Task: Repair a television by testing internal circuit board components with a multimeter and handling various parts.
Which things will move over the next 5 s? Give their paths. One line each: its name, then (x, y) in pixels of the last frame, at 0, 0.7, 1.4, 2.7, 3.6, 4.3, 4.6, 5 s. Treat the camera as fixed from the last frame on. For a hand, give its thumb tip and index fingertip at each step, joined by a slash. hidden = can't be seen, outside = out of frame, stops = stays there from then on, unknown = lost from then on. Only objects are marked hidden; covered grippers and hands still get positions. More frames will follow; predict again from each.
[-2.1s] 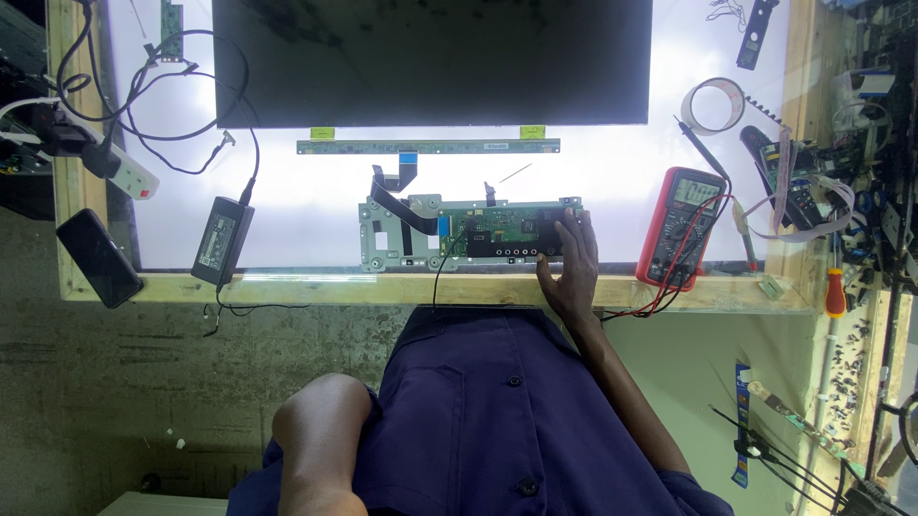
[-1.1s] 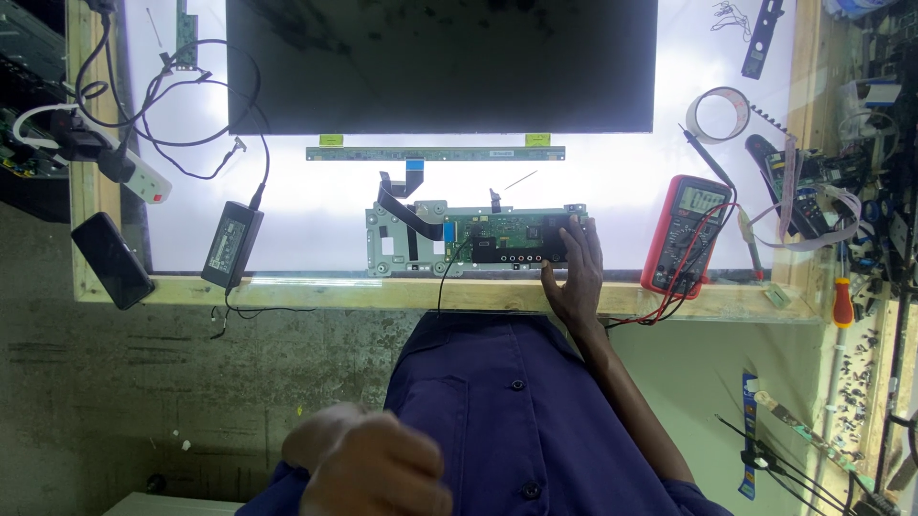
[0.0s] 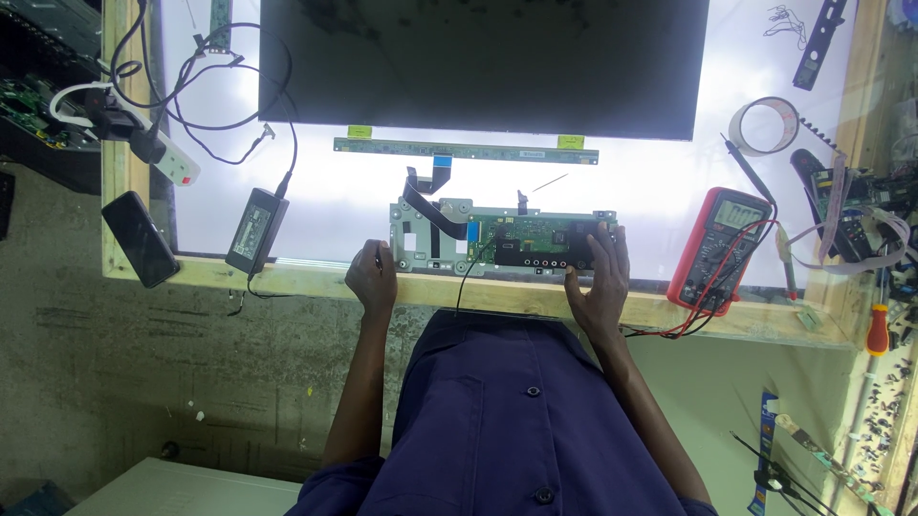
right hand: (567, 267)/(585, 236) (567, 267)/(585, 236) (612, 271)/(616, 252) (602, 284)/(603, 263) stops

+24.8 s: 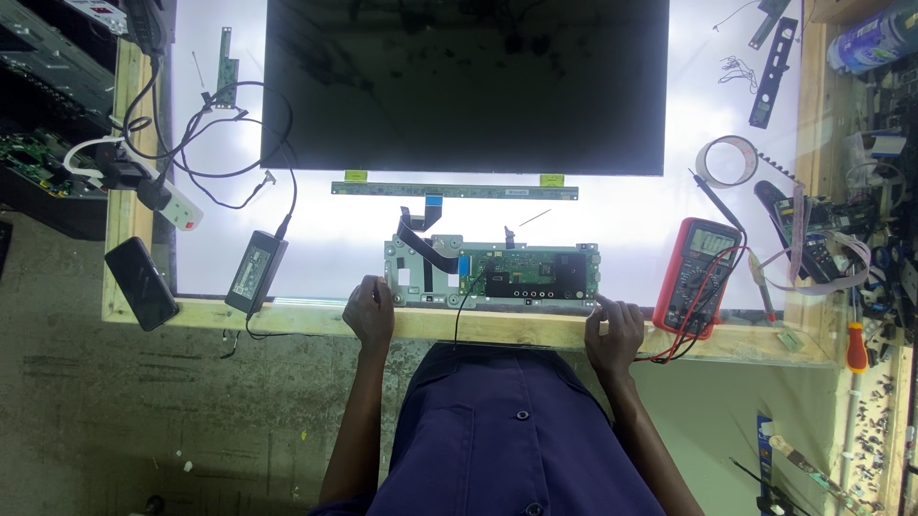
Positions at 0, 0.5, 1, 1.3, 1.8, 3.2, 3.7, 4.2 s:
left hand: (379, 279)/(382, 287) (379, 278)/(381, 288) (379, 279)/(381, 288) (377, 279)/(380, 288) (375, 281)/(374, 283) (379, 273)/(381, 273) (380, 274)/(382, 273) (470, 273)/(465, 262)
right hand: (601, 310)/(594, 298) (600, 310)/(593, 298) (600, 310)/(593, 298) (599, 311)/(594, 295) (594, 309)/(591, 294) (505, 291)/(516, 265) stops

